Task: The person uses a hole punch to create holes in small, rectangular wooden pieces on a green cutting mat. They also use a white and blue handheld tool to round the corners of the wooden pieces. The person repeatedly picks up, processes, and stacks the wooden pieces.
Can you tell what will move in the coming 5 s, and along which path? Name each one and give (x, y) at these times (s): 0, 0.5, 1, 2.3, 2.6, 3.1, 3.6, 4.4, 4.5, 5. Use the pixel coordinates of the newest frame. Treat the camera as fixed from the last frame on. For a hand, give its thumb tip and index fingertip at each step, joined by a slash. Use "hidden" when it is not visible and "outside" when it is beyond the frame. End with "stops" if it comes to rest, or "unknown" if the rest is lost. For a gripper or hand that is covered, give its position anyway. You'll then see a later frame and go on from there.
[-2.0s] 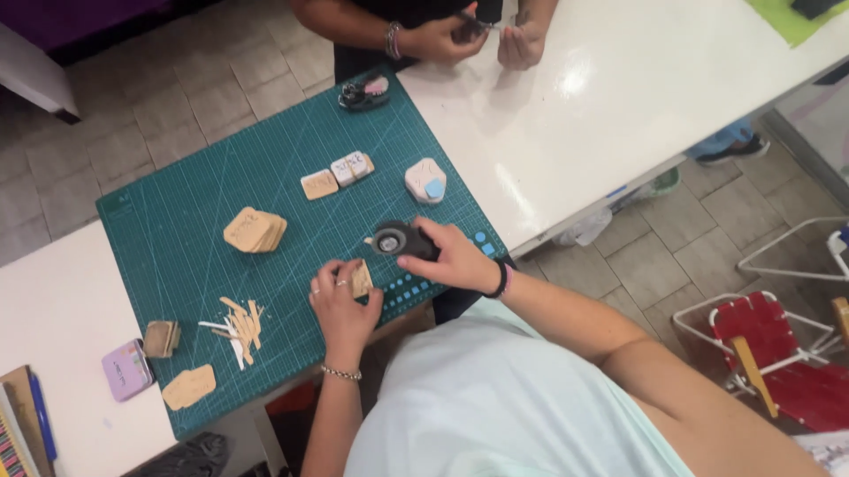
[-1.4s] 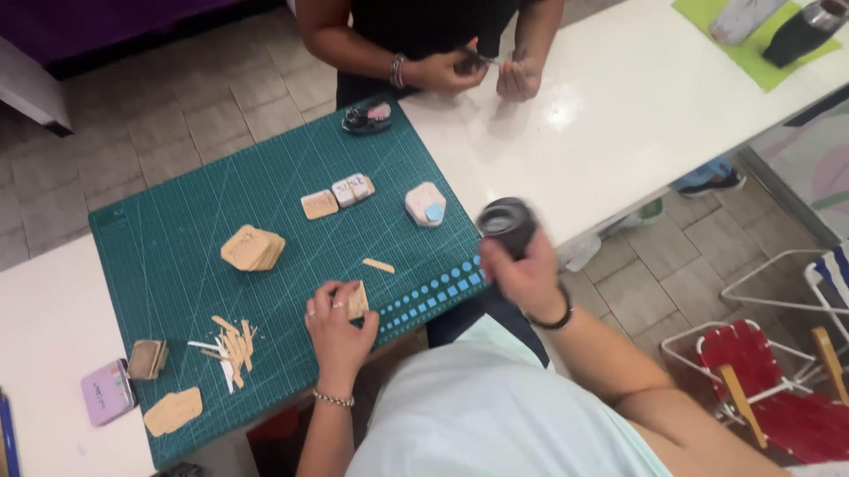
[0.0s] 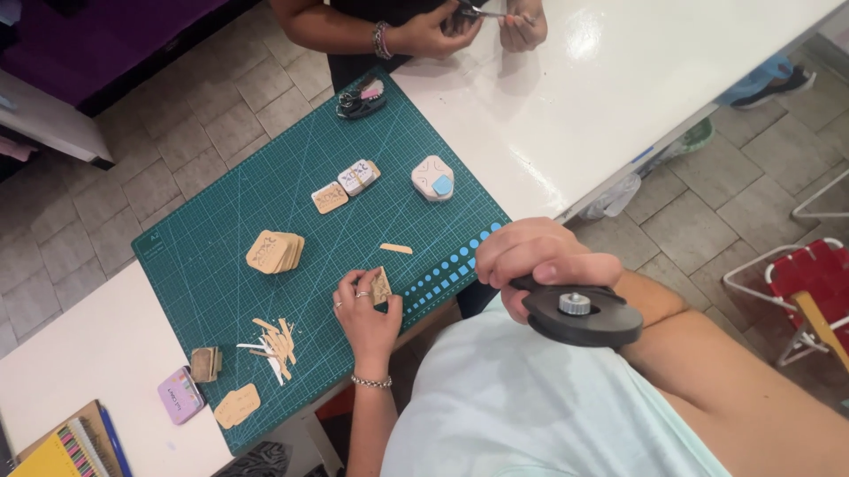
black rotary cutter: (568, 307) (562, 309) (564, 304) (432, 250) (429, 252) (412, 255) (407, 269) (407, 275) (408, 280) (412, 294)
small printed tan card: (379, 286) (378, 288) (379, 287) (378, 288) (377, 288) (372, 295) (370, 289) (368, 307) stops
left hand: (391, 300)/(379, 273) (389, 302)/(379, 275) (389, 302)/(379, 275) (389, 298)/(378, 277) (389, 298)/(377, 276) (356, 311)/(344, 292) (383, 296)/(362, 287) (355, 307)/(362, 293) (372, 312)/(354, 295) (388, 308)/(361, 299)
right hand: (516, 303)/(544, 282) (520, 308)/(543, 285) (522, 308)/(545, 281) (420, 262)/(424, 250) (420, 264)/(425, 252) (415, 266)/(418, 248) (411, 278)/(417, 262) (415, 284)/(420, 267) (418, 290)/(421, 272) (422, 303)/(428, 285)

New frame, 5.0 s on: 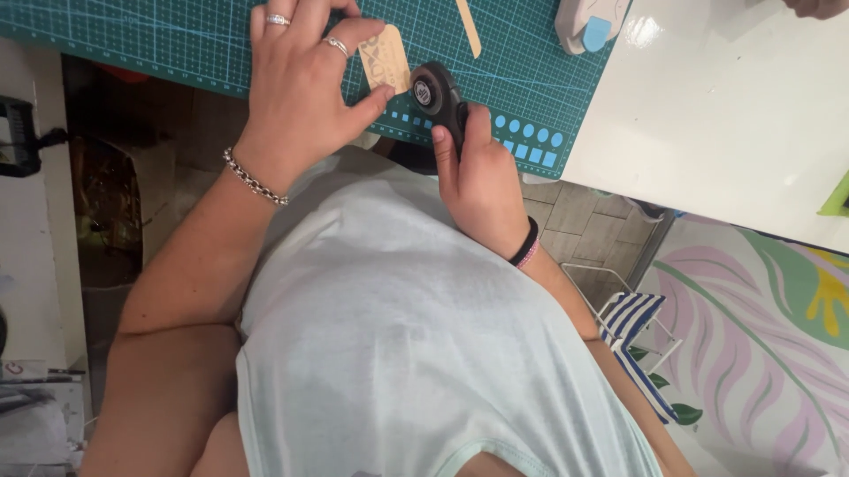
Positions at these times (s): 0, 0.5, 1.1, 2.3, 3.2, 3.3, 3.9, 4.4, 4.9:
black rotary cutter: (444, 111) (438, 103) (429, 82) (410, 18) outside outside outside stops
small printed tan card: (385, 61) (386, 57) (382, 48) (378, 42) (367, 52) (367, 55) (394, 47) (389, 27) (347, 12)
white and blue corner punch: (589, 24) (589, 24) (589, 24) (589, 24) (589, 24) (589, 24) outside (481, 22) (426, 5)
left hand: (391, 86)/(379, 34) (390, 84)/(373, 39) (388, 83)/(370, 31) (380, 76)/(367, 24) (377, 99)/(358, 18) (376, 98)/(359, 25) (381, 57)/(406, 21) (387, 35)/outside (353, 19)/outside
right hand: (442, 134)/(458, 118) (432, 130)/(457, 129) (429, 130)/(465, 124) (425, 91)/(460, 72) (457, 25)/outside (446, 31)/outside (552, 5)/outside (434, 71)/outside (391, 65)/outside

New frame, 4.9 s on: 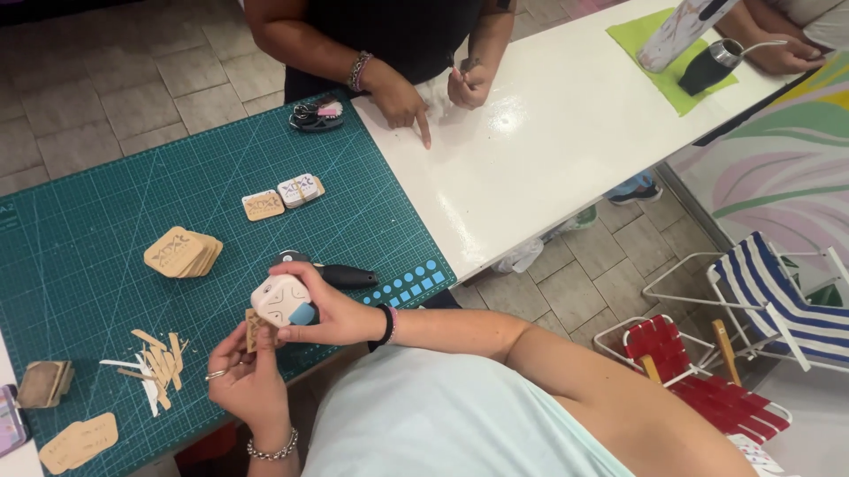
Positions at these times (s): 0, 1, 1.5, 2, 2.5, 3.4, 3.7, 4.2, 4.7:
small printed tan card: (259, 331) (366, 329) (310, 321) (363, 281) (275, 321) (247, 471) (289, 414) outside (234, 450)
white and blue corner punch: (283, 301) (340, 258) (328, 233) (363, 200) (382, 214) (389, 294) (384, 324) (380, 285) (322, 297)
tan offcut strip: hidden hidden hidden (325, 256) (233, 314) (178, 365) stops
thin tan offcut strip: (314, 310) (314, 310) (250, 326) (208, 346) (208, 346) hidden hidden hidden hidden
left hand: (266, 330)/(244, 327) (353, 330)/(359, 318) (307, 331)/(299, 305) (359, 286)/(352, 263) (270, 324)/(264, 305) outside (275, 418)/(294, 420) outside (214, 458)/(237, 456)
right hand: (284, 336)/(276, 270) (351, 268)/(341, 231) (334, 241)/(334, 213) (375, 192)/(364, 194) (394, 217)/(377, 202) (415, 306)/(370, 288) (409, 334)/(362, 318) (402, 305)/(356, 304) (338, 313)/(309, 303)

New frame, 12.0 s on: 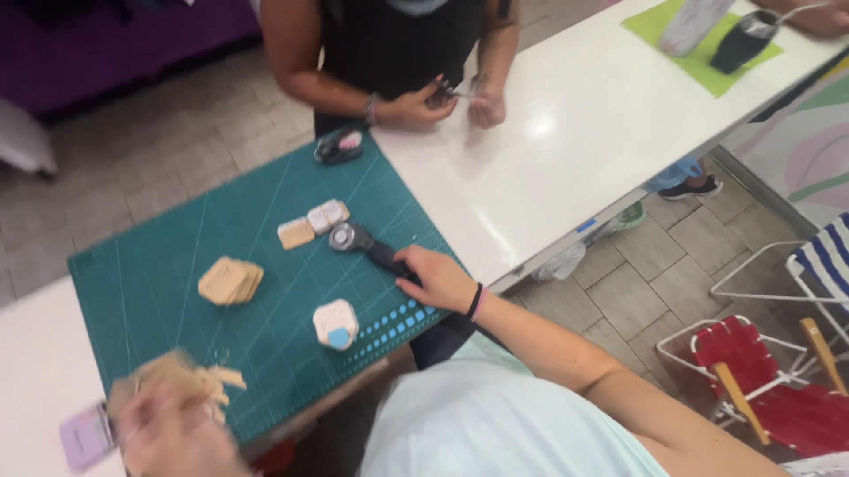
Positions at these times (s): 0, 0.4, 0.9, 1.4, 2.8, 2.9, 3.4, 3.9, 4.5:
small printed tan card: (157, 380) (257, 334) (282, 333) (303, 337) (308, 343) (306, 343) (298, 336) stops
white and blue corner punch: (336, 325) (336, 325) (334, 323) (336, 302) (326, 312) (323, 312) (335, 297) (333, 297) (329, 306)
left hand: (170, 378)/(163, 382) (254, 341)/(244, 339) (279, 344)/(264, 334) (297, 349)/(284, 334) (303, 349)/(297, 336) (303, 347)/(297, 334) (301, 342)/(290, 342) (296, 337)/(293, 340) (298, 337)/(298, 340)
right hand: (399, 282)/(394, 261) (392, 281)/(391, 266) (331, 353)/(320, 307) (339, 338)/(316, 278) (334, 330)/(317, 289) (331, 331)/(314, 289) (344, 317)/(343, 274) (341, 309)/(334, 271) (336, 319)/(327, 278)

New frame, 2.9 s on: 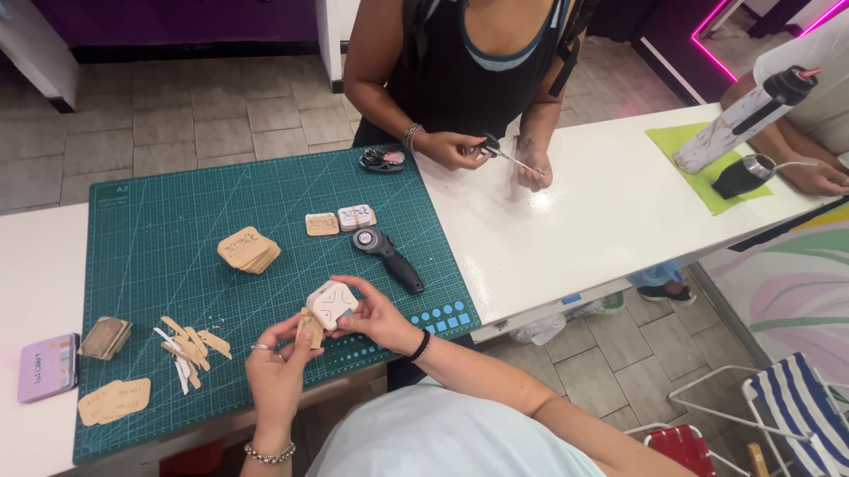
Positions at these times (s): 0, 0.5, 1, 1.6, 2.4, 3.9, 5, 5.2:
small printed tan card: (310, 329) (298, 322) (299, 322) (302, 322) (297, 317) (312, 319) (310, 332) (302, 324)
white and blue corner punch: (332, 305) (344, 294) (343, 294) (338, 300) (346, 291) (347, 295) (346, 306) (360, 288)
left hand: (307, 332)/(303, 318) (300, 328)/(288, 325) (303, 320)/(298, 322) (306, 320)/(303, 323) (292, 317)/(278, 321) (319, 327)/(304, 308) (319, 323)/(315, 328) (311, 322)/(297, 309)
right hand: (338, 323)/(331, 280) (350, 315)/(359, 274) (352, 305)/(353, 269) (346, 314)/(345, 273) (351, 307)/(353, 266) (352, 311)/(351, 270) (351, 321)/(349, 280) (369, 299)/(367, 268)

